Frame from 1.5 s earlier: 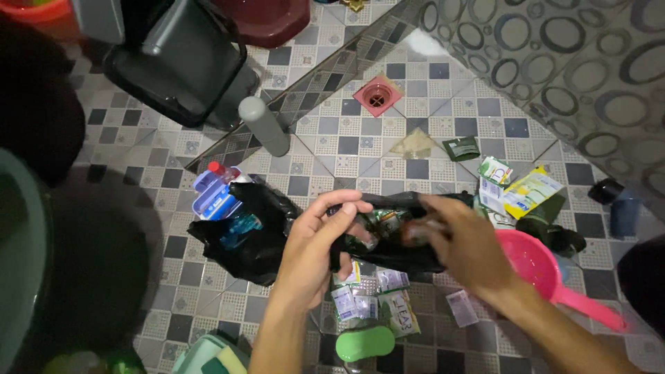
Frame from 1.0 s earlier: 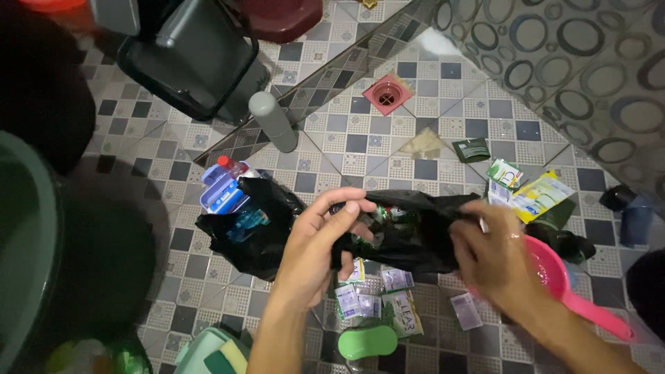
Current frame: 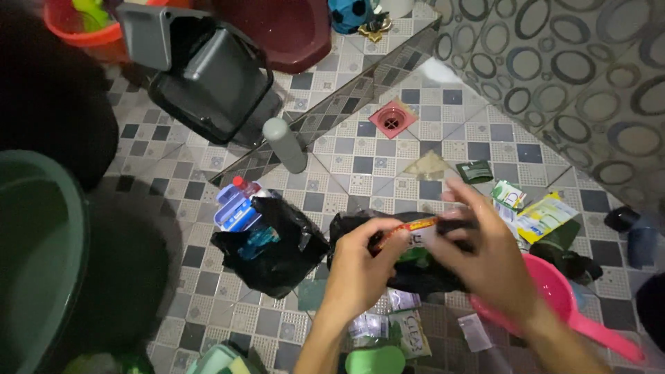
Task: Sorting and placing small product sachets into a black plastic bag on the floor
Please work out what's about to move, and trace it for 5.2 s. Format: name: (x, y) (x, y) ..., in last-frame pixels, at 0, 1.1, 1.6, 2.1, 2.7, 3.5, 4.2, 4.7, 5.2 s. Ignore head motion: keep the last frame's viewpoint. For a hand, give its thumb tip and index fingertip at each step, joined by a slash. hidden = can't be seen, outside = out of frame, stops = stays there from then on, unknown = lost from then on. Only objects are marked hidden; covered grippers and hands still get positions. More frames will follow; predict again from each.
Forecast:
black plastic bag of sachets: (400, 255) (412, 251) (374, 228) (392, 204) (446, 179) (394, 160) (390, 161) (533, 150) (524, 151)
green and orange Zinc sachet: (416, 239) (398, 235) hidden hidden hidden hidden hidden hidden hidden
left hand: (402, 235)/(402, 230) (371, 219)/(361, 200) (398, 217)/(392, 174) (499, 232)/(534, 193) (314, 192)/(317, 197) (315, 132)/(308, 124) (594, 180)/(609, 100) (462, 215)/(500, 125) (464, 184)/(476, 114)
right hand: (443, 253)/(449, 203) (457, 247)/(478, 203) (437, 223)/(424, 185) (454, 216)/(467, 208) (398, 172)/(401, 172) (476, 137)/(454, 148) (434, 162)/(411, 143) (465, 160)/(442, 139) (460, 163)/(416, 149)

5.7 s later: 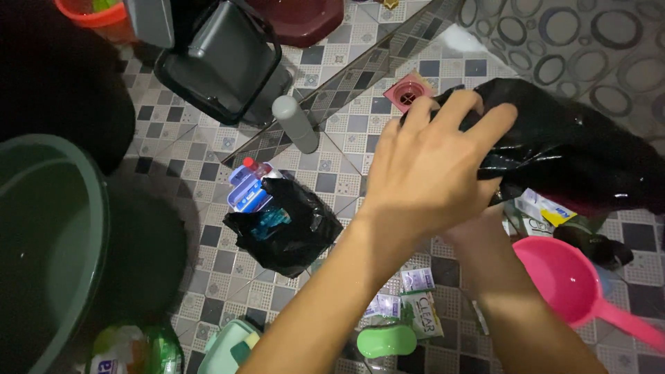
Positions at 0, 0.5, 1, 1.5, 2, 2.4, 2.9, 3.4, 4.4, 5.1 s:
black plastic bag of sachets: (551, 145) (542, 147) (541, 147) (416, 166) (420, 202) (425, 204) (438, 204) (416, 196) (407, 201) (403, 201)
left hand: (488, 180)/(509, 111) (502, 192)/(513, 128) (524, 186)/(511, 129) (360, 207)/(355, 180) (413, 172)/(407, 164) (346, 170)/(345, 170) (335, 195)/(330, 180) (361, 212)/(357, 178) (351, 202)/(345, 179) (346, 202)/(342, 179)
right hand: (468, 150)/(441, 132) (483, 143)/(449, 126) (493, 143)/(460, 122) (448, 143)/(448, 153) (431, 198)/(437, 181) (492, 184)/(504, 161) (540, 193)/(528, 171) (435, 213)/(418, 185) (413, 228)/(408, 208) (392, 184)/(387, 182)

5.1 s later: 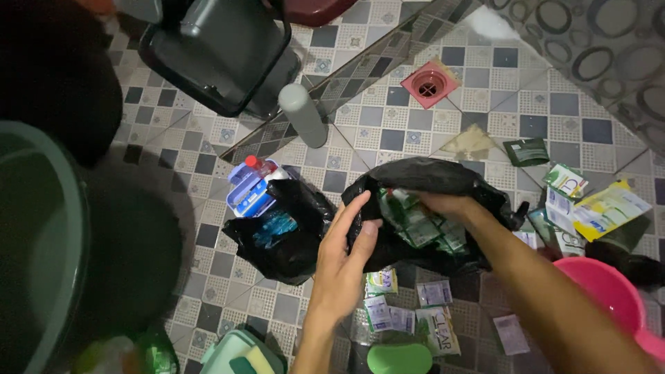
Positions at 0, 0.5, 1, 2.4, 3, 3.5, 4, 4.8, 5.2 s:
black plastic bag of sachets: (426, 213) (425, 206) (412, 213) (433, 215) (433, 216) (439, 215) (435, 216) (443, 212) (431, 212)
left hand: (372, 227)/(365, 196) (369, 220)/(365, 191) (371, 228)/(368, 197) (392, 237)/(388, 203) (392, 236)/(385, 201) (393, 234)/(389, 200) (393, 235)/(388, 202) (374, 201)/(378, 169) (341, 186)/(355, 158)
right hand: (409, 187)/(402, 184) (409, 202)/(407, 200) (410, 211)/(411, 211) (432, 227)/(434, 221) (455, 239)/(454, 218) (454, 210)/(459, 197) (452, 243)/(456, 234) (425, 215)/(424, 202) (438, 244)/(391, 229)

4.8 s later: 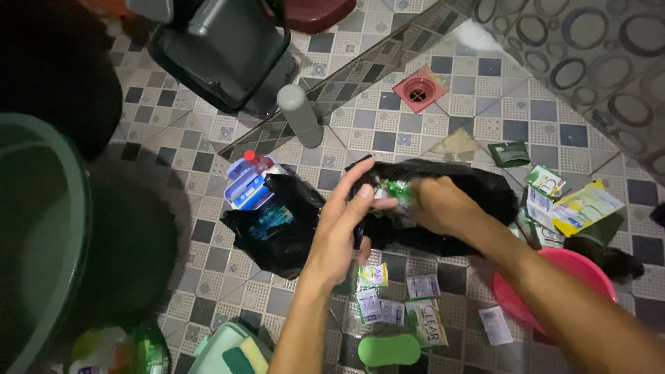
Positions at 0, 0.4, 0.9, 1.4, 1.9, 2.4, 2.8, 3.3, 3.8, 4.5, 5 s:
black plastic bag of sachets: (431, 206) (421, 207) (420, 210) (418, 209) (417, 213) (416, 207) (433, 210) (428, 212) (435, 206) (438, 198) (448, 209)
dark green cut tube end: (509, 155) (509, 155) (509, 155) (509, 155) (509, 155) (509, 155) (509, 155) (509, 155) (527, 156) (559, 159) outside
left hand: (365, 188)/(370, 161) (335, 174)/(349, 151) (336, 176)/(354, 154) (328, 175)/(346, 150) (326, 182)/(345, 159) (322, 186)/(343, 160) (354, 197)/(373, 173) (347, 189)/(363, 166) (343, 167)/(358, 153) (354, 167)/(370, 152) (370, 158)/(391, 141)
right hand: (416, 211)/(416, 199) (428, 242)/(384, 227) (416, 205)/(416, 195) (423, 233)/(400, 212) (423, 232)/(389, 218) (381, 206)/(381, 191) (379, 200)/(380, 181) (379, 226)/(369, 207) (525, 142)/(513, 137) (549, 183)/(543, 140) outside

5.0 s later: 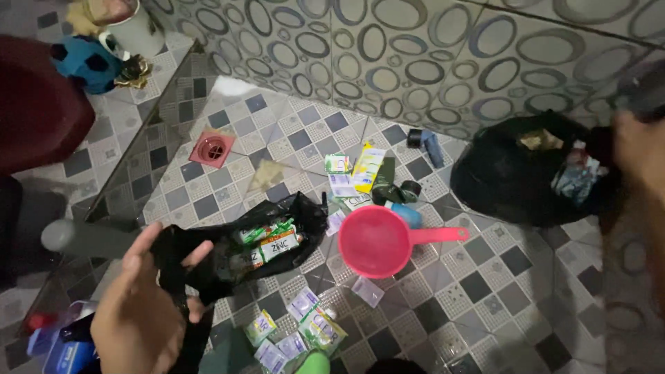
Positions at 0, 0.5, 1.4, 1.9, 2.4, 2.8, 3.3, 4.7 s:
black plastic bag of sachets: (247, 247) (251, 255) (259, 252) (260, 251) (257, 255) (244, 254) (267, 259) (258, 250)
dark green tube with black cap: (383, 179) (383, 179) (383, 179) (394, 160) (244, 259) (247, 217) (176, 208) outside
blue bottle with white cap: (64, 351) (64, 351) (64, 351) (64, 351) (64, 351) (64, 351) (64, 351) outside
left hand: (130, 259)/(161, 226) (141, 275)/(171, 242) (139, 294)/(168, 254) (135, 297)/(166, 254) (122, 309)/(152, 266) (80, 324)/(122, 271) (146, 320)/(129, 308) outside
right hand: (617, 123)/(619, 127) (524, 132)/(530, 125) (375, 193)/(401, 164) (411, 166)/(426, 150) (278, 272)/(255, 249) (277, 213)/(272, 183) (212, 254)/(201, 220) outside/(15, 350)

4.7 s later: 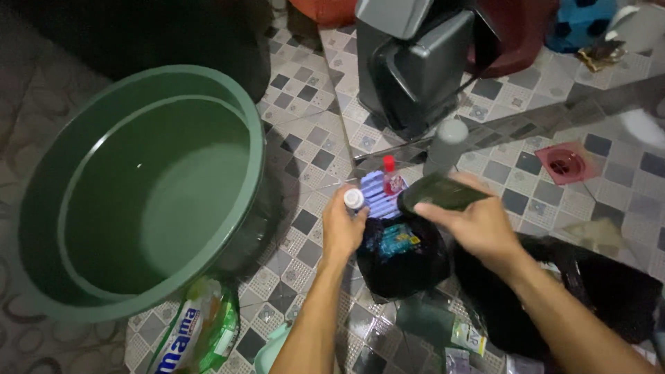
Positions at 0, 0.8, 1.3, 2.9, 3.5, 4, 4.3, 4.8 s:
dark green tube with black cap: (442, 193) (391, 197) (383, 200) stops
blue bottle with white cap: (354, 203) (359, 196) (360, 199) (351, 187) stops
left hand: (367, 210)/(354, 188) (365, 209)/(353, 183) (358, 216)/(338, 180) outside outside outside/(580, 367) outside/(563, 354) outside/(591, 365)
right hand: (421, 209)/(429, 193) (396, 199)/(394, 184) (391, 209)/(389, 178) outside outside outside outside outside

